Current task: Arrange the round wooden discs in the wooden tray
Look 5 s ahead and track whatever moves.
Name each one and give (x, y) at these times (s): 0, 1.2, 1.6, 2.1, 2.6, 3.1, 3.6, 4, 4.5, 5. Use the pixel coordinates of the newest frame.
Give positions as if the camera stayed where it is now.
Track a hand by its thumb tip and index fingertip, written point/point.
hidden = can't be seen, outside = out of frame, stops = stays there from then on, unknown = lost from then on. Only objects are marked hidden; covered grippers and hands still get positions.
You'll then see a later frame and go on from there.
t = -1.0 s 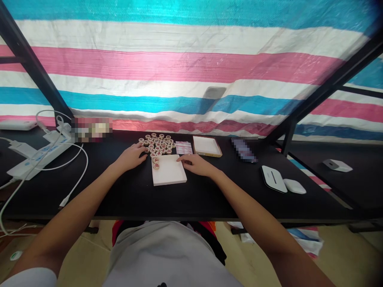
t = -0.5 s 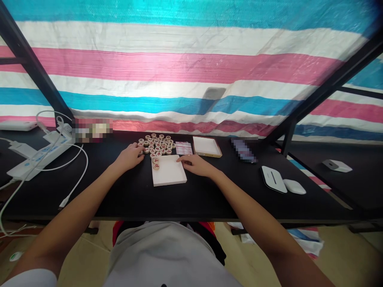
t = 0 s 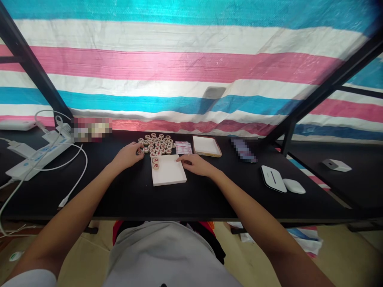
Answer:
round wooden disc with red character: (141, 151) (159, 173) (156, 172) stops
round wooden disc with red character: hidden (136, 148) (136, 148) (136, 148) (136, 148) (136, 148) (139, 150) (166, 174) (167, 175) (159, 176)
left hand: (144, 153)/(144, 150) (163, 177)/(164, 178) (159, 176)/(162, 177) (155, 172)/(157, 174) (143, 153)/(144, 150) (138, 150)/(137, 149) (143, 151)/(142, 146) (159, 176)/(159, 178) (167, 182)/(165, 182) (168, 179)/(165, 180)

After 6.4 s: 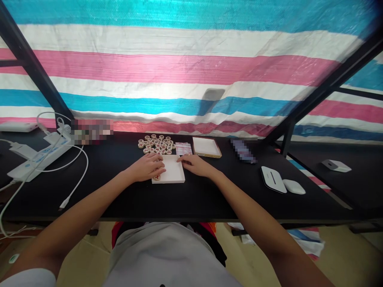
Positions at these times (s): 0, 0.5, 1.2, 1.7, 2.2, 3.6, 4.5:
round wooden disc with red character: (146, 151) (146, 151) (146, 151) (146, 151) (144, 152) (146, 152) (160, 161)
left hand: (164, 170)/(164, 169) (164, 170)/(164, 168) (148, 151)/(150, 148) (146, 154)/(148, 151) (147, 155)/(146, 154) (149, 154)/(148, 153) (163, 164)/(164, 162)

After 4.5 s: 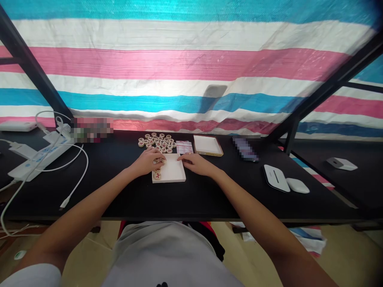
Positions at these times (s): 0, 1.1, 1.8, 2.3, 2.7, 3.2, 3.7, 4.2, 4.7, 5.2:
round wooden disc with red character: (141, 144) (141, 144) hidden hidden (139, 148) (162, 165) (163, 166) (164, 167) hidden hidden
left hand: (163, 163)/(165, 161) (169, 171)/(169, 169) (155, 154)/(156, 153) (144, 151)/(145, 146) (140, 149)/(142, 148) (165, 168)/(164, 167) (165, 168)/(165, 168) (167, 169)/(167, 169) (169, 171)/(169, 165) (169, 171)/(170, 164)

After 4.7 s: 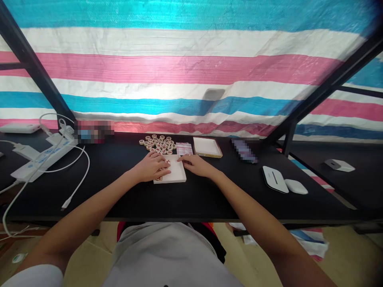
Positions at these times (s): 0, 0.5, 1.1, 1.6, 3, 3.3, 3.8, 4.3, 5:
left hand: (169, 172)/(169, 167) (169, 172)/(170, 165) (166, 170)/(166, 163) (167, 176)/(169, 171) (168, 172)/(169, 166) (167, 169)/(167, 163) (167, 177)/(165, 171) (167, 176)/(163, 174) (161, 159)/(160, 161)

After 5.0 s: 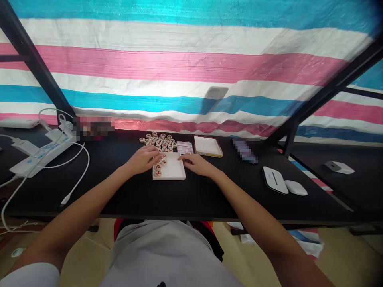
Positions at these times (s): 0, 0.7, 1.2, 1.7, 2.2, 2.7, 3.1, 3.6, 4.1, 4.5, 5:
round wooden disc with red character: hidden (145, 155) (163, 171) stops
round wooden disc with red character: hidden hidden hidden hidden hidden (148, 150) (147, 152) (167, 167) stops
left hand: (161, 157)/(160, 160) (148, 155)/(146, 156) (170, 174)/(167, 176) (159, 158)/(160, 158) (151, 155)/(155, 150) (148, 153)/(151, 150) (149, 154)/(151, 152) (167, 170)/(169, 168) (167, 171)/(167, 170) (166, 170)/(167, 169) (164, 167)/(164, 168)

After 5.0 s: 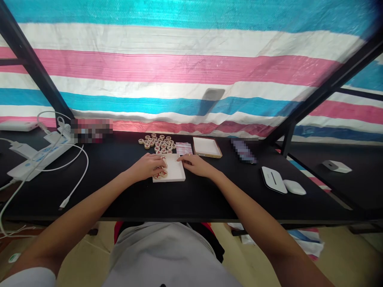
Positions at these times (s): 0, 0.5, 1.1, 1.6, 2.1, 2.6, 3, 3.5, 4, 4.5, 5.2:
left hand: (164, 169)/(164, 169) (164, 170)/(164, 168) (166, 171)/(165, 169) (165, 171)/(165, 169) (165, 174)/(166, 173) (164, 176)/(165, 173) (163, 177)/(165, 173) (165, 174)/(167, 170) (165, 171)/(166, 169) (165, 169)/(166, 167) (174, 169)/(176, 170)

